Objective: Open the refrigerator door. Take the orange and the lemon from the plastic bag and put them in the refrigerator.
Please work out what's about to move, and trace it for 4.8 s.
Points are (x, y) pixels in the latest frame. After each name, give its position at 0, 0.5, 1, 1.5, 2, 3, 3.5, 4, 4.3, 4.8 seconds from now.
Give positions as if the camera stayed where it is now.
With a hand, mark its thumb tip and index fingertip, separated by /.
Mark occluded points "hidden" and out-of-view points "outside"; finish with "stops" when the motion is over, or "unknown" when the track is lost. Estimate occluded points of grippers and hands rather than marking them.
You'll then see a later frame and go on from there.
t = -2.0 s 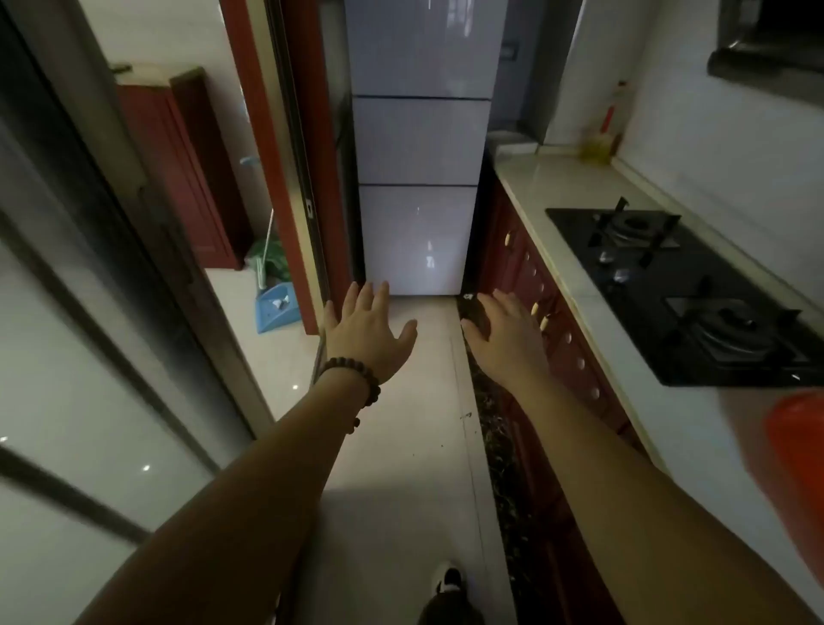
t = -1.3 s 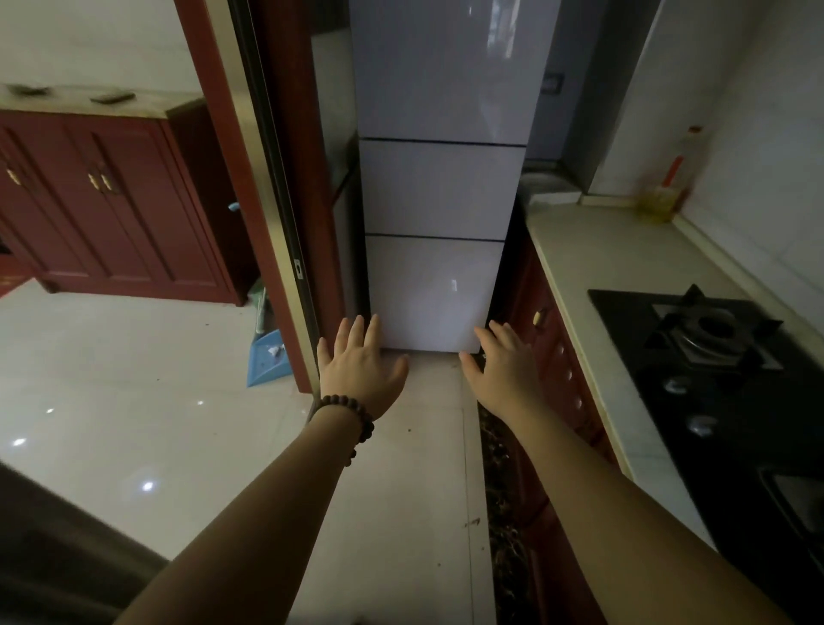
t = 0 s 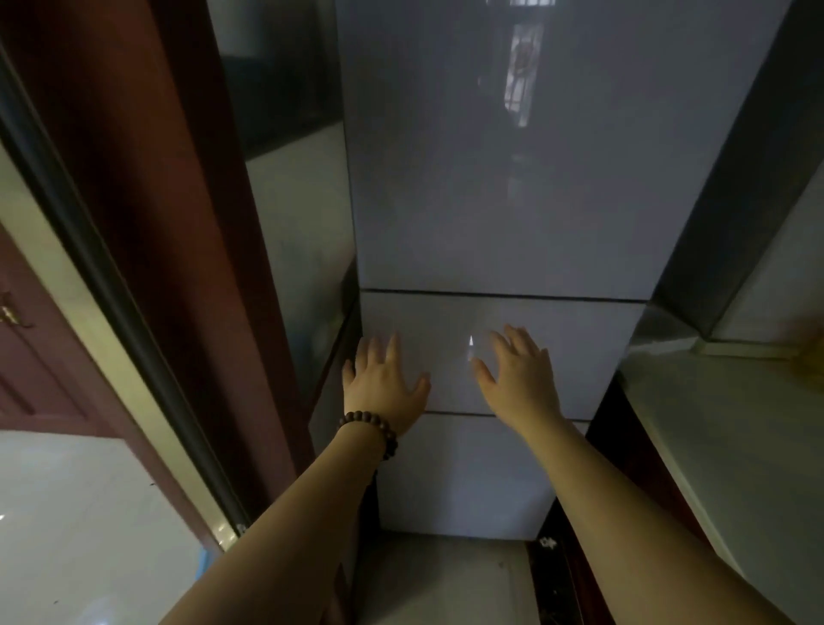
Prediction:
upper refrigerator door: (534, 142) (534, 142) (523, 131) (506, 177) (551, 240) outside outside outside stops
left hand: (426, 367)/(392, 322) (419, 275)/(359, 249) (406, 226)/(360, 222) (401, 260)/(352, 247) (476, 394)/(439, 344) outside outside outside unknown
right hand: (475, 360)/(492, 334) (468, 316)/(481, 295) (479, 307)/(491, 282) (505, 361)/(524, 334) (583, 511)/(611, 464) outside outside outside unknown

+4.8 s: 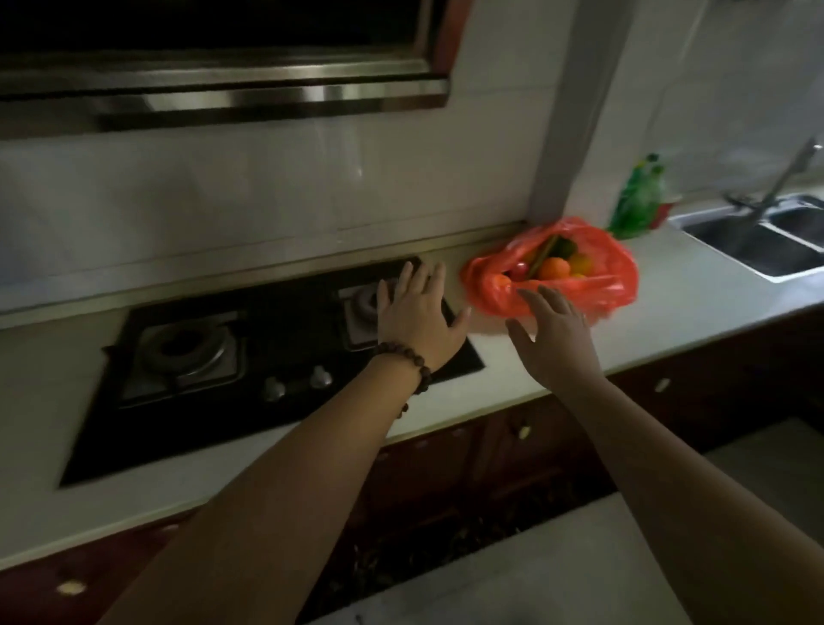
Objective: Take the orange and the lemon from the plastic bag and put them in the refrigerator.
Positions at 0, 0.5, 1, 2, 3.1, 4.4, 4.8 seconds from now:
orange: hidden (571, 279) (571, 279) (573, 280) (547, 296) hidden hidden
small yellow lemon: hidden (580, 278) (580, 278) (580, 278) (521, 277) outside hidden
left hand: (466, 302)/(439, 256) (616, 281)/(587, 248) (587, 264)/(565, 244) (576, 296)/(549, 271) (535, 298)/(504, 296) unknown
right hand: (510, 319)/(522, 285) (664, 299)/(667, 278) (627, 277)/(625, 261) (586, 281)/(571, 269) (529, 290)/(504, 262) unknown

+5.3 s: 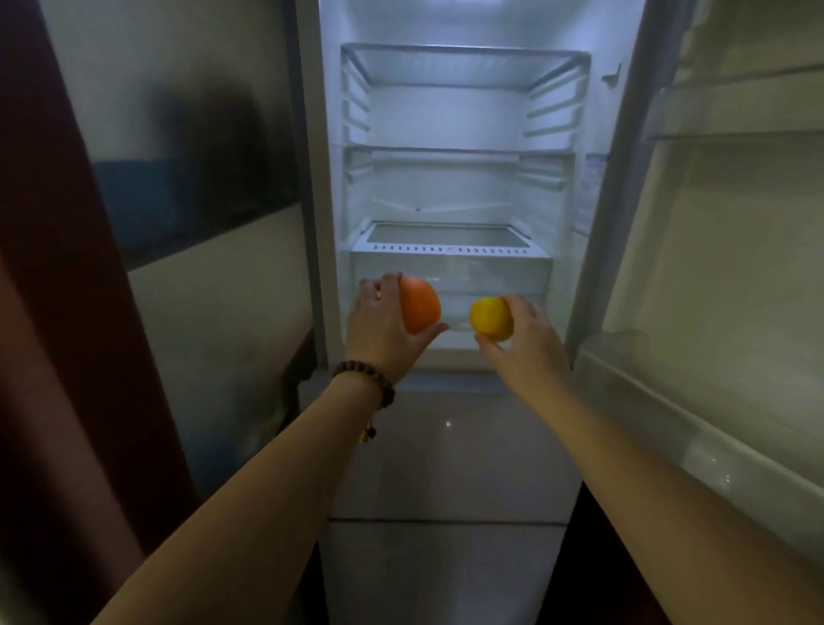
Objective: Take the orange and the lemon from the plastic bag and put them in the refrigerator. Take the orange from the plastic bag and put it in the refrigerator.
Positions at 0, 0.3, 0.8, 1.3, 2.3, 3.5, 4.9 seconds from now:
orange: (415, 304) (406, 226) (409, 199) (393, 207) (382, 208) (382, 208) hidden
small yellow lemon: (491, 318) (465, 245) (453, 208) (440, 204) (412, 214) (408, 206) hidden
left hand: (446, 324)/(401, 274) (428, 244)/(400, 205) (422, 215)/(401, 188) (403, 217)/(384, 196) (420, 228)/(397, 210) (458, 234)/(445, 222) unknown
right hand: (476, 335)/(498, 296) (457, 259)/(473, 232) (449, 223)/(458, 207) (436, 214)/(442, 195) (415, 221)/(416, 208) (485, 253)/(500, 235) unknown

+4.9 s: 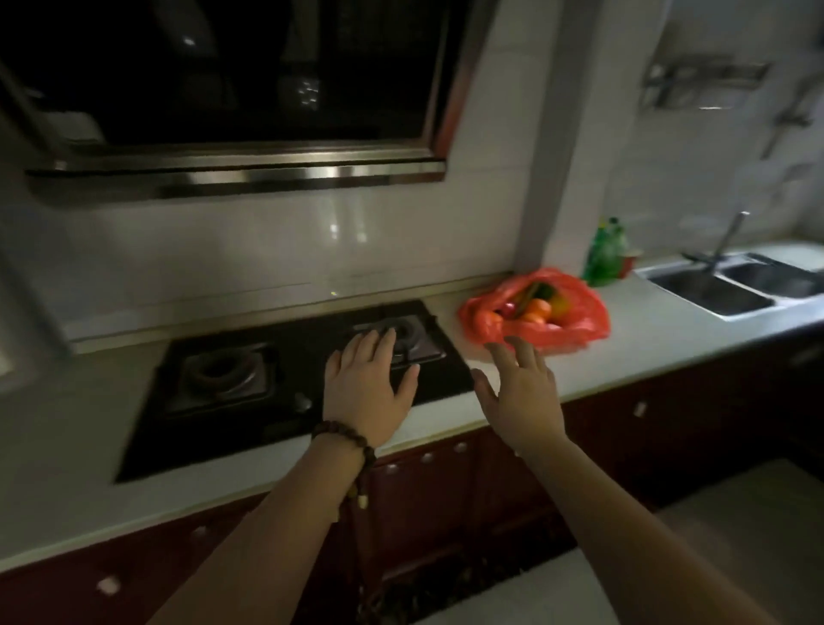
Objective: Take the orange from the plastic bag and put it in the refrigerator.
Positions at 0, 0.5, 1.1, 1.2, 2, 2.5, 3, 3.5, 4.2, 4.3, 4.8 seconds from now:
orange: (532, 320) (532, 320) (532, 320) (532, 320) (536, 318) (530, 315) (522, 279) (506, 313) (512, 541) outside outside
orange: (538, 308) (538, 308) (538, 308) (538, 308) (542, 304) (539, 303) (540, 268) (511, 291) (480, 443) (451, 500) outside
left hand: (414, 362)/(391, 324) (523, 327)/(506, 303) (537, 290)/(521, 276) (541, 291)/(523, 278) (544, 326)/(518, 302) (542, 325)/(516, 302) (537, 290)/(508, 268) (515, 317)/(487, 303) (502, 509)/(497, 571) (478, 575)/outside unknown
right hand: (476, 371)/(488, 343) (563, 346)/(574, 324) (567, 303)/(569, 288) (567, 302)/(569, 288) (547, 313)/(532, 292) (547, 303)/(530, 287) (541, 276)/(534, 251) (518, 303)/(497, 272) (498, 475)/(437, 422) (470, 538)/(395, 476) outside

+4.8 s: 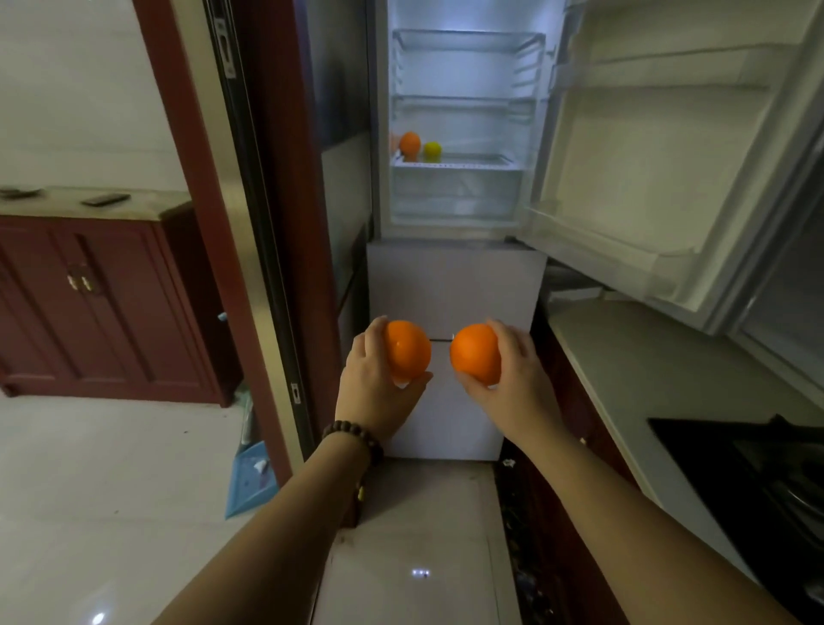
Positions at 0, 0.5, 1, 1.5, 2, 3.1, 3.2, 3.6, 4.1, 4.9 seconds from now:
orange: (403, 350) (428, 240) (428, 184) (430, 140) (444, 132) (450, 141) stops
orange: (478, 353) (479, 254) (467, 198) (458, 145) (469, 139) (469, 145) stops
left hand: (432, 372)/(386, 314) (446, 253)/(416, 216) (440, 196)/(420, 168) (439, 152)/(424, 127) (449, 143)/(440, 121) (454, 146)/(444, 122) (454, 142)/(444, 120) (454, 134)/(446, 119) (455, 149)/(446, 133) (468, 242)/(457, 222)
right hand: (457, 374)/(489, 317) (464, 263)/(486, 229) (456, 203)/(473, 175) (449, 149)/(463, 127) (462, 143)/(472, 125) (461, 152)/(470, 126) (462, 149)/(471, 124) (463, 142)/(473, 125) (462, 155)/(473, 143) (481, 247)/(493, 235)

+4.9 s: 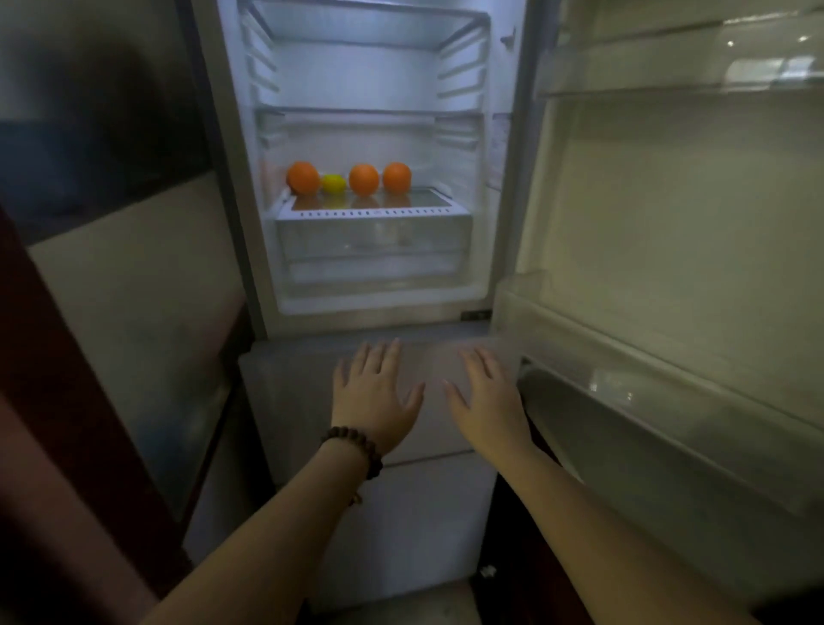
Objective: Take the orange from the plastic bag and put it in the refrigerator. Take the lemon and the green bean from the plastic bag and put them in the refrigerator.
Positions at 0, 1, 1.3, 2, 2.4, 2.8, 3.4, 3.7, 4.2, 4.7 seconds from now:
left hand: (421, 375)/(394, 332) outside unknown
right hand: (445, 380)/(461, 348) outside unknown

